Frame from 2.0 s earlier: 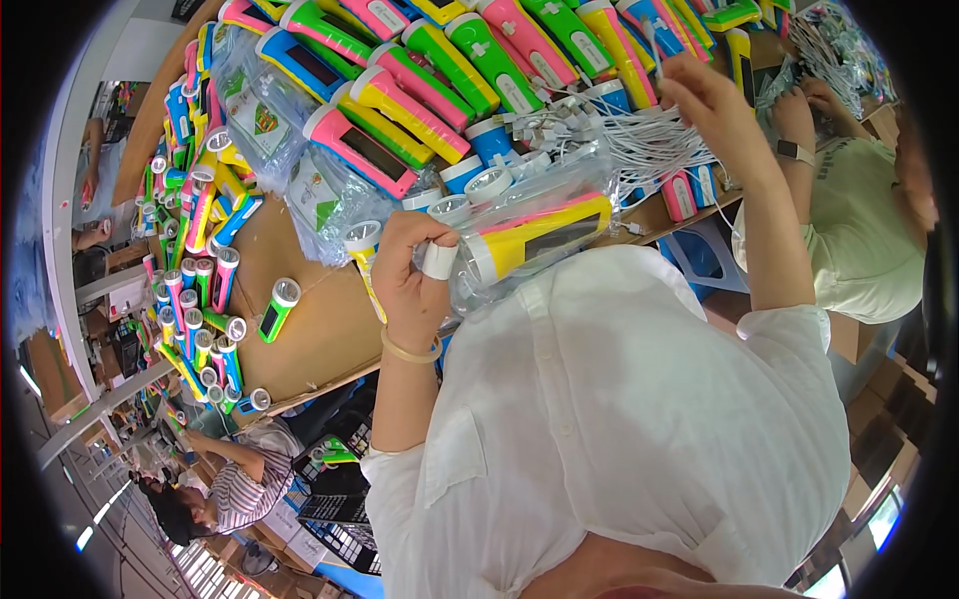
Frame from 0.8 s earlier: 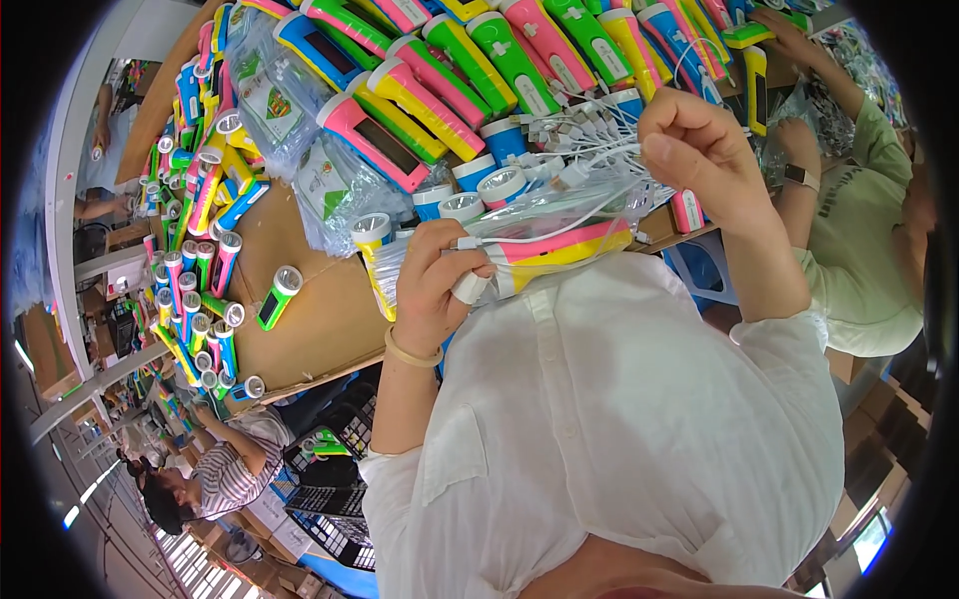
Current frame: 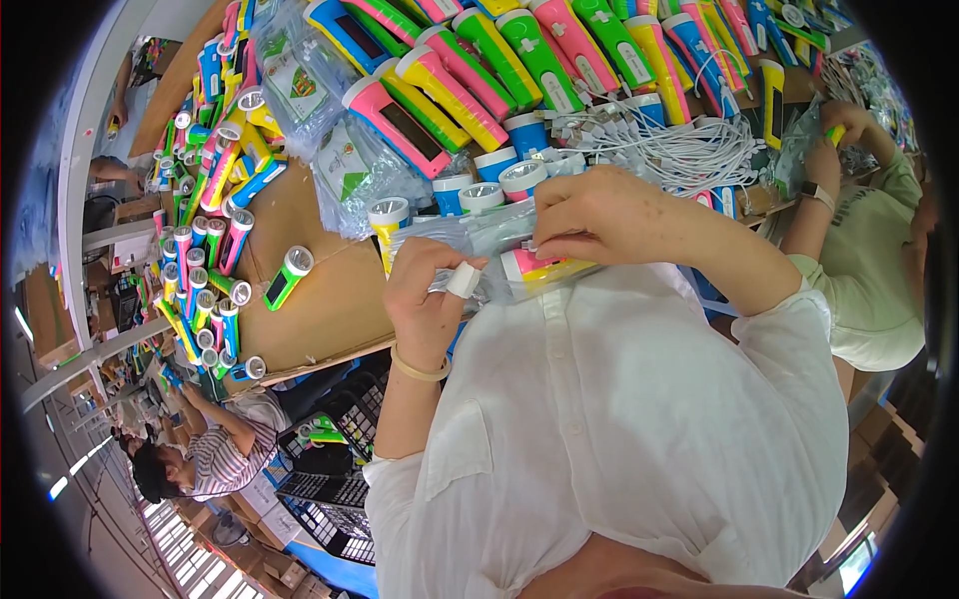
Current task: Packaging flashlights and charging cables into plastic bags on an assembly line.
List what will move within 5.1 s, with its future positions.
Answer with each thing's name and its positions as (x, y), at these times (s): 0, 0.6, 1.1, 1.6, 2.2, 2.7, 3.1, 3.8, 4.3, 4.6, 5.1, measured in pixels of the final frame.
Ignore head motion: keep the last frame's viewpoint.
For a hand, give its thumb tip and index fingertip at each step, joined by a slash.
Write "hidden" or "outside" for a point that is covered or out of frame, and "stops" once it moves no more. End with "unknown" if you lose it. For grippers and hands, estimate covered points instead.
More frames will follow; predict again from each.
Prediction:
yellow and pink flashlight: (551, 265) (547, 269) (544, 274) (569, 256) (562, 270) outside hidden hidden hidden hidden hidden
clear plastic bag: (517, 244) (510, 253) (517, 269) (548, 242) (568, 197) outside hidden hidden hidden hidden hidden
white charging cable: (524, 244) (503, 258) (502, 255) (553, 234) (541, 262) hidden hidden hidden hidden hidden hidden
clear plastic bag: hidden hidden hidden hidden hidden (553, 183) (578, 186) (557, 222) (544, 244) (573, 225) (622, 219)
left hand: (484, 271)/(461, 256) (483, 291)/(479, 275) (485, 271)/(485, 256) (467, 278)/(460, 270) (521, 246)/(520, 215) (487, 212)/(488, 183) (499, 205)/(505, 187) (485, 226)/(482, 215) (500, 238)/(494, 221) (500, 253)/(505, 237) (534, 301)/(559, 288)
right hand: (550, 252)/(557, 240) (539, 270)/(544, 252) (506, 278)/(503, 246) (608, 228)/(613, 215) (603, 243)/(592, 233) (767, 3)/(762, 7) unknown

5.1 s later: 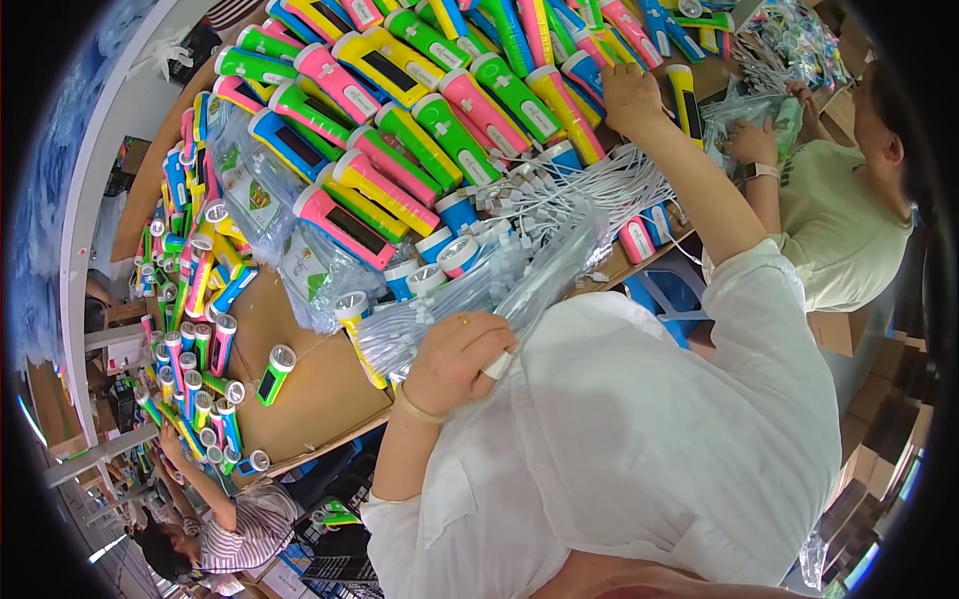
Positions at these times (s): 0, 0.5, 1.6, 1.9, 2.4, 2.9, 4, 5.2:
pink and blue flashlight: (596, 84) (577, 108) (522, 297) (520, 296) (519, 300) (520, 297) (498, 314) (501, 311)
clear plastic bag: (551, 270) (537, 272) (522, 281) (516, 281) (513, 285) (512, 282) (480, 292) (502, 276)
white charging cable: hidden hidden (622, 106) (639, 60) (560, 248) (553, 291) (470, 300) (492, 303)
left hand: (489, 362)/(506, 346) (488, 339)/(492, 327) (471, 327)/(461, 318) (470, 326)/(459, 317) (471, 328)/(459, 317) (473, 324)/(459, 315) (470, 323)/(446, 310) (470, 309)/(455, 288)
right hand: (609, 105)/(609, 77) (572, 139)/(554, 94) (634, 99)/(629, 87) (656, 67)/(655, 91) (595, 231)/(604, 238) (595, 299)/(604, 286) (512, 300)/(521, 288) (542, 269)/(535, 256)

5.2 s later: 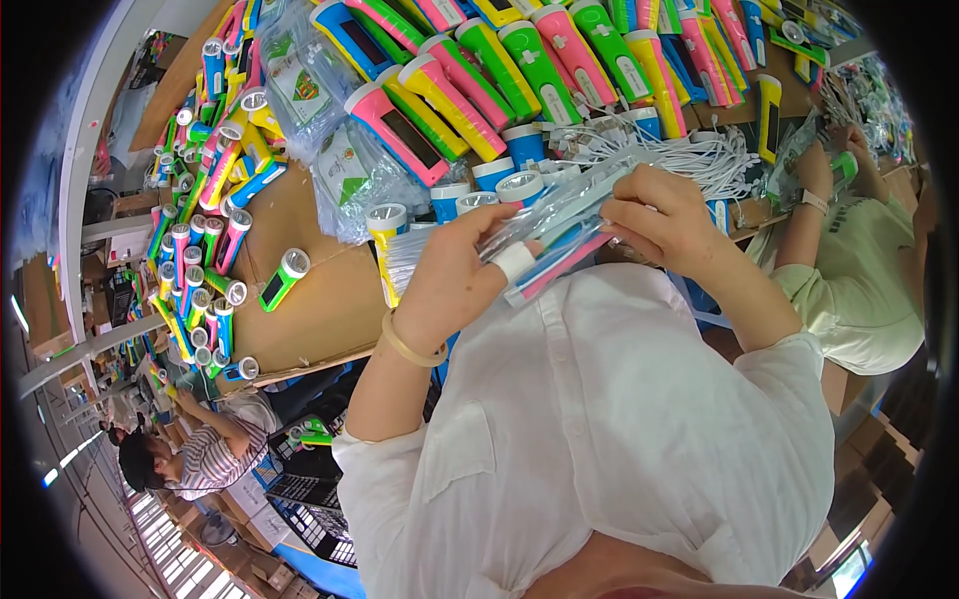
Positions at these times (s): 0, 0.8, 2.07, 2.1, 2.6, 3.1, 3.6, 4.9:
pink and blue flashlight: (557, 258) (810, 0) hidden hidden hidden hidden hidden hidden
clear plastic bag: (566, 222) outside hidden hidden hidden hidden hidden hidden
pink and yellow flashlight: outside outside outside outside outside outside (557, 210) (563, 247)
clear plastic bag: hidden (571, 204) (536, 255) (536, 255) (591, 215) (589, 220) (547, 263) (543, 229)
left hand: (524, 248)/(510, 221) (491, 230)/(508, 199) (498, 249)/(497, 226) (498, 252)/(496, 227) (510, 291)/(532, 275) (524, 271)/(535, 256) (530, 235)/(527, 217) (535, 283)/(531, 268)

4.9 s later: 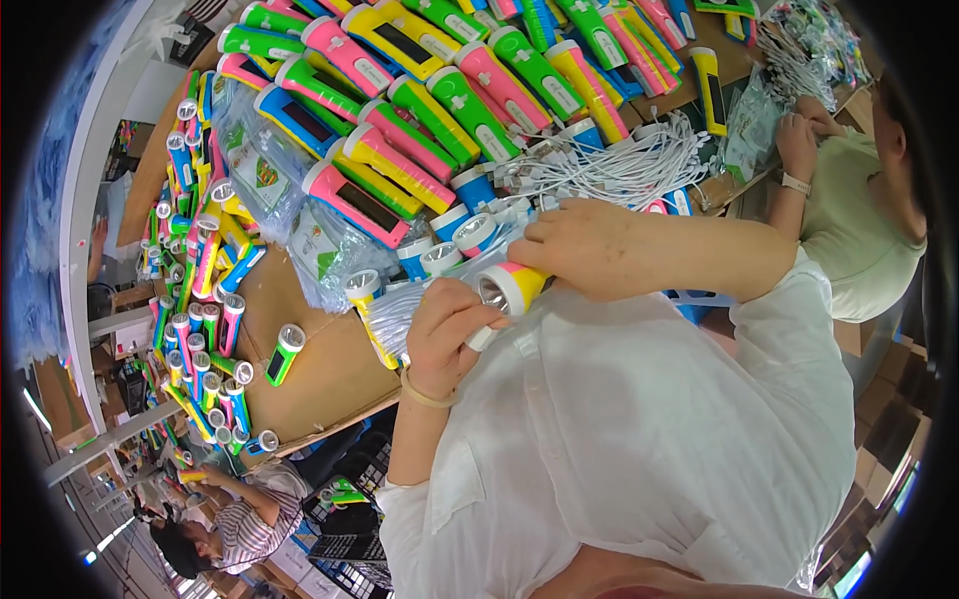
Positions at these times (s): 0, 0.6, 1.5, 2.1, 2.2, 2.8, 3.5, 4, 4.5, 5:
pink and yellow flashlight: (524, 282) (542, 285) (537, 292) (515, 306) (517, 308) (514, 308) (530, 312) (619, 123) hidden hidden
clear plastic bag: (502, 270) (536, 270) (532, 278) (494, 289) (494, 295) (496, 295) (526, 283) (568, 122) hidden hidden
white charging cable: hidden (581, 166) (573, 260) (504, 280) (495, 298) (490, 299) (513, 310) (620, 97) hidden hidden
clear plastic bag: hidden hidden hidden hidden hidden hidden hidden (509, 268) (536, 244) (520, 281)
left hand: (504, 322)/(495, 310) (470, 316)/(464, 303) (478, 317)/(471, 307) (459, 312)/(453, 293) (460, 315)/(451, 300) (460, 318)/(457, 306) (506, 294)/(501, 268) (460, 272)/(456, 253) (472, 276)/(474, 260) (481, 278)/(485, 255)
right hand: (560, 283)/(527, 260) (588, 177)/(583, 165) (622, 257)/(644, 249) (536, 291)/(538, 278) (522, 298)/(521, 284) (517, 300)/(515, 284) (556, 266)/(549, 254) (638, 73)/(631, 82) unknown

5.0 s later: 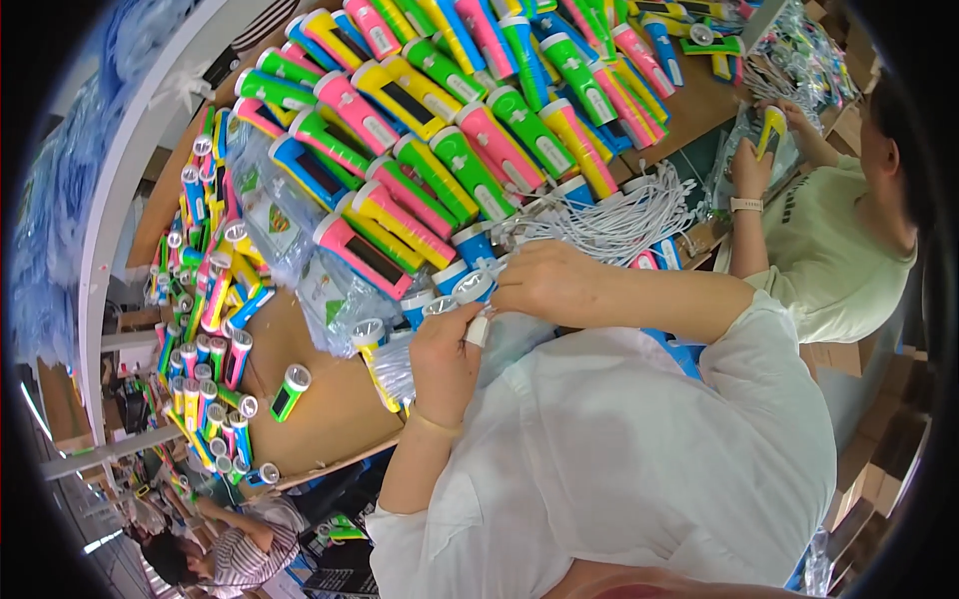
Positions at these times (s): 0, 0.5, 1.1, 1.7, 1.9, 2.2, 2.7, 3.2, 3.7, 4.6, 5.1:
blue and yellow flashlight: (454, 33) (454, 33) (454, 33) (451, 50) (480, 183) (474, 177) (481, 220) (516, 329) (525, 327) (522, 335) (500, 354)
clear plastic bag: (512, 332) (502, 344) (524, 297) (531, 292) (533, 294) (529, 298) (516, 325) (497, 319) (523, 318) (521, 325) (484, 344)
white charging cable: hidden hidden hidden hidden hidden hidden hidden hidden (588, 224) (553, 303) (465, 341)
left hand: (476, 330)/(479, 309) (472, 332)/(463, 318) (480, 359)/(482, 348) (498, 359)/(500, 348) (502, 348)/(501, 340) (501, 354)/(500, 346) (501, 362)/(498, 352) (488, 367)/(478, 359) (482, 350)/(471, 342) (477, 349)/(467, 343) (459, 365)/(447, 353)
right hand: (515, 314)/(506, 307) (514, 319)/(477, 319) (526, 218)/(509, 203) (442, 65)/(453, 31) (495, 192)/(473, 159) (498, 194)/(475, 155) (493, 243)/(464, 196) (555, 318)/(517, 310) (595, 221)/(596, 214) (599, 306)/(614, 300) (494, 345)/(485, 325)

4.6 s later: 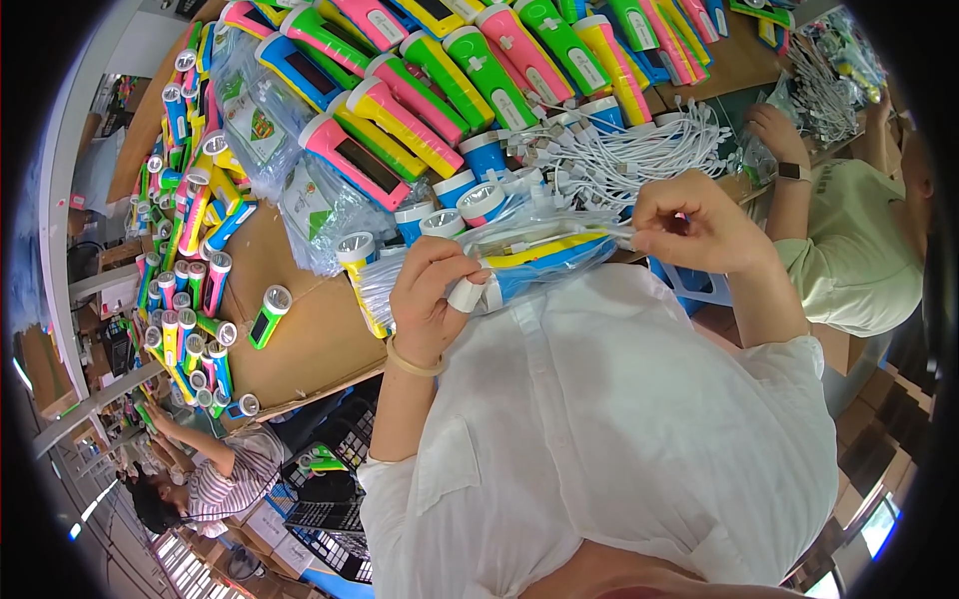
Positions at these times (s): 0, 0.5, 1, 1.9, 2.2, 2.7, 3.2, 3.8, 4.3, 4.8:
blue and yellow flashlight: (542, 262) (514, 283) (510, 288) (663, 305) outside hidden hidden hidden hidden hidden
clear plastic bag: (539, 250) (494, 267) (491, 271) (637, 298) outside hidden hidden hidden hidden hidden
white charging cable: (581, 229) (472, 261) (479, 272) hidden hidden hidden hidden hidden hidden hidden
clear plastic bag: hidden hidden hidden (518, 247) (517, 224) stops
dark table drawer: hidden hidden hidden hidden hidden hidden hidden (594, 269) (578, 272) (523, 290)
left hand: (485, 273)/(475, 264) (461, 289)/(449, 274) (449, 291)/(442, 279) (457, 252)/(466, 227) (394, 320)/(385, 318) (439, 354)/(432, 359) (462, 349)/(450, 348) (468, 345)/(449, 335) (476, 347)/(471, 344) (497, 329)/(486, 310)
right hand: (635, 243)/(651, 239) (508, 270)/(499, 244) (512, 267)/(516, 253) (635, 190)/(632, 177) outside outside (576, 69)/(550, 42) (626, 157)/(609, 135) (603, 169)/(588, 153) (551, 113)/(527, 99)

